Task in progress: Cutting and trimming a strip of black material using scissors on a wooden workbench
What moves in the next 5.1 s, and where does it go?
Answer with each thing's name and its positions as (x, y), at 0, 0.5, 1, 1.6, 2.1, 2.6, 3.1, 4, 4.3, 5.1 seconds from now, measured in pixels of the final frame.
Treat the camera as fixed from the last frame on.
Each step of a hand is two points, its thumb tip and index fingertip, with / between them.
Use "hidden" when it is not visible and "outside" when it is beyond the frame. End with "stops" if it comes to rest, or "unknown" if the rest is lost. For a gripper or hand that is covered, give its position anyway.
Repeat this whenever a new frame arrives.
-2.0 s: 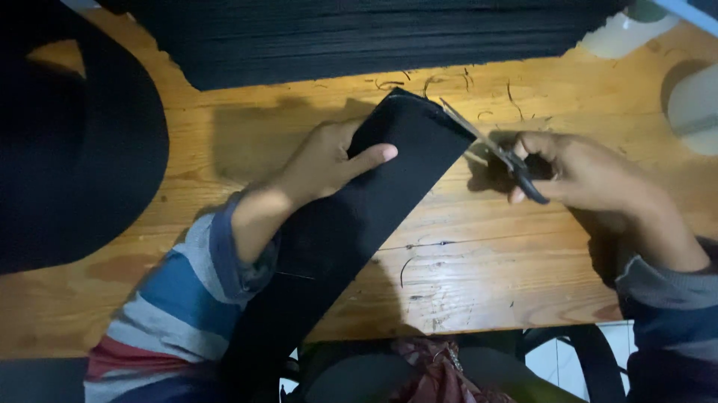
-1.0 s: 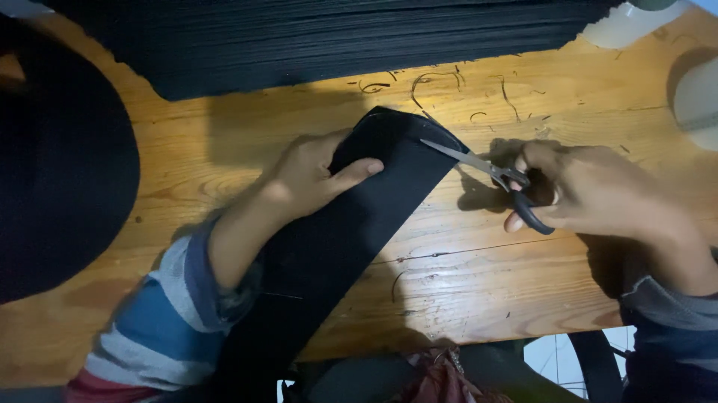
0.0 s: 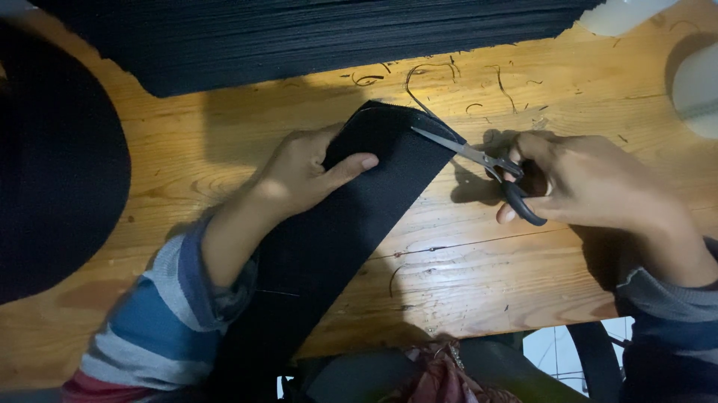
right hand: (502, 222)/(512, 169) (502, 218)/(510, 166) (504, 220)/(508, 164) (505, 221)/(525, 181) (500, 221)/(527, 178) (503, 219)/(517, 174) (499, 221)/(524, 173) (501, 219)/(530, 179) (499, 217)/(528, 176) (495, 218)/(526, 175)

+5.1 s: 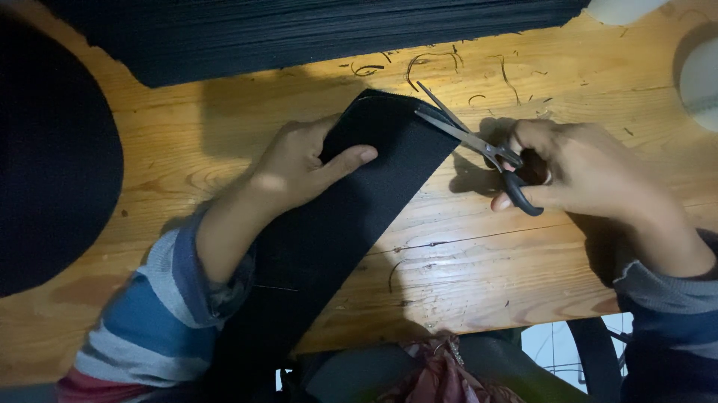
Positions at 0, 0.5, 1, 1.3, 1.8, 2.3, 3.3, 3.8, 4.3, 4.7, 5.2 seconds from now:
left hand: (368, 152)/(344, 153) (368, 153)/(345, 153) (369, 153)/(345, 152) (372, 156)/(351, 153) (370, 155)/(356, 147) (369, 155)/(357, 146) (374, 159)/(360, 150) (371, 158)/(356, 152) (369, 159)/(354, 155) (369, 160)/(352, 153) (374, 161)/(374, 141)
right hand: (497, 212)/(529, 169) (498, 214)/(522, 165) (496, 208)/(523, 166) (494, 207)/(519, 153) (496, 209)/(523, 166) (496, 211)/(522, 168) (490, 211)/(515, 163) (487, 211)/(516, 167) (488, 214)/(514, 171) (488, 209)/(511, 171) (484, 208)/(512, 161)

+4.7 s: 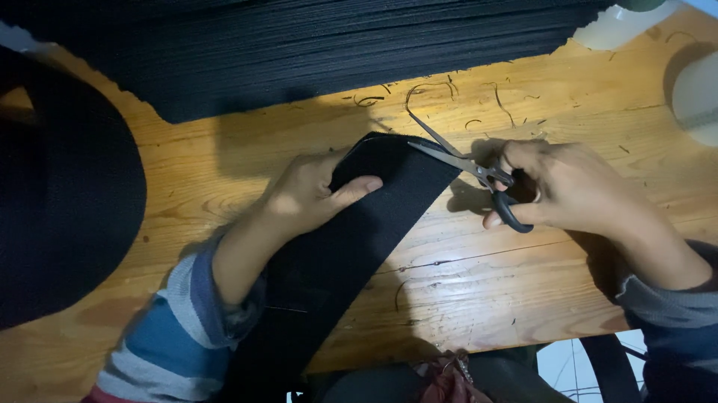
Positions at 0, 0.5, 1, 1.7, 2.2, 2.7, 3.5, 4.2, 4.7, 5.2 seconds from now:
left hand: (373, 184)/(356, 177) (377, 185)/(377, 166) (377, 183)/(359, 179) (376, 185)/(368, 172) (379, 187)/(375, 172) (379, 187)/(368, 177) (380, 187)/(377, 169) (384, 189)/(390, 156) (385, 191)/(395, 152) (385, 189)/(385, 170)

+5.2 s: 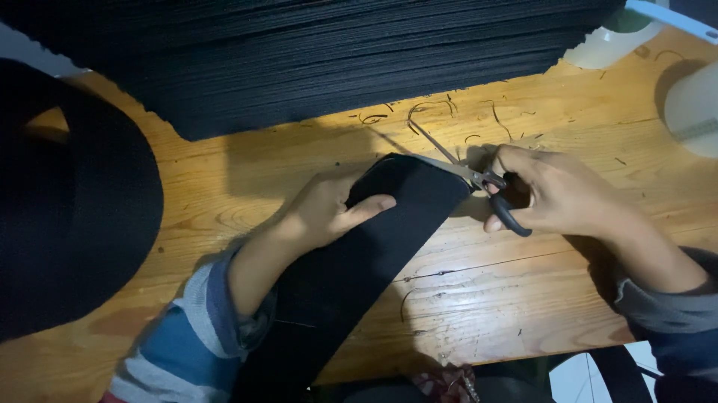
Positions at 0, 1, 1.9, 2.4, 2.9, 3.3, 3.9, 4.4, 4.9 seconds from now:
black-handled scissors: (477, 178) (491, 152) (488, 146) (476, 149) (490, 144) (488, 173) (499, 175) (502, 182) (503, 182)
left hand: (388, 200)/(389, 182) (385, 195)/(368, 200) (386, 184)/(375, 182) (386, 184)/(370, 188) (386, 183)/(370, 183) (385, 185)/(372, 186) (383, 190)/(375, 189) (384, 189)/(370, 193) (383, 188)/(376, 184)
right hand: (486, 230)/(504, 192) (487, 202)/(507, 180) (485, 187)/(504, 167) (485, 197)/(501, 168) (485, 189)/(503, 167) (501, 213)/(516, 188) (515, 219)/(518, 206) (521, 221)/(502, 195) (517, 222)/(497, 196)

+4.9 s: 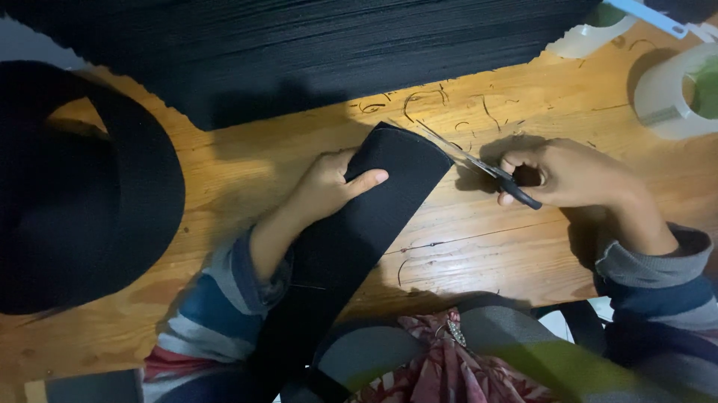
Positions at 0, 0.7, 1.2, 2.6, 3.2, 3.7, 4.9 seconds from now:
black-handled scissors: (486, 167) (473, 168) (473, 168) (469, 168) (467, 165) stops
left hand: (383, 173)/(376, 168) (383, 176)/(368, 177) (382, 177)/(371, 176) (382, 178)/(368, 180) (384, 178)/(373, 178) (383, 178)/(375, 175) (384, 180)/(372, 181)
right hand: (496, 201)/(481, 178) (493, 209)/(505, 185) (487, 211)/(509, 188) (483, 210)/(501, 186) (479, 207)/(502, 181) stops

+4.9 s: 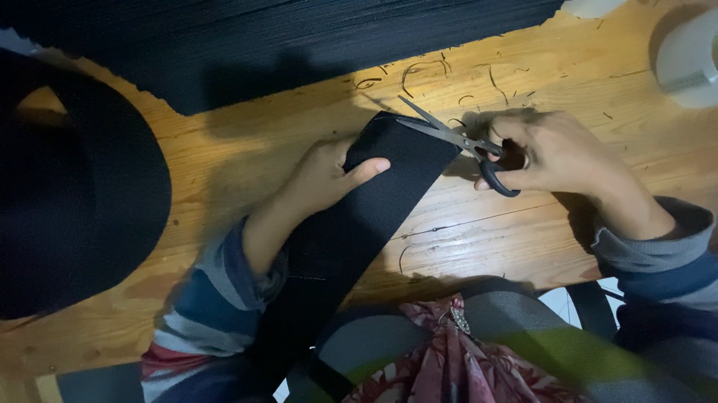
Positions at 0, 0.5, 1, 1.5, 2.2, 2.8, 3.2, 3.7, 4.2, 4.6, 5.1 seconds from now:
black-handled scissors: (468, 143) (468, 144) (467, 147) (467, 148) (491, 139) (477, 150) (472, 148) stops
left hand: (382, 164)/(369, 164) (384, 165)/(377, 158) (385, 164)/(380, 157) (388, 169)/(387, 135) (385, 167)/(385, 148) (384, 167)/(371, 165) (386, 168)/(379, 162) (387, 167)/(386, 151) (388, 168)/(387, 148) (387, 168)/(382, 156) (386, 167)/(382, 157)
right hand: (482, 187)/(505, 159) (480, 189)/(505, 157) (483, 190)/(498, 159) (479, 191)/(504, 160) (500, 183)/(507, 150) (499, 197)/(515, 168) (494, 195)/(505, 164) (491, 195)/(503, 165) (486, 196)/(502, 166) stops

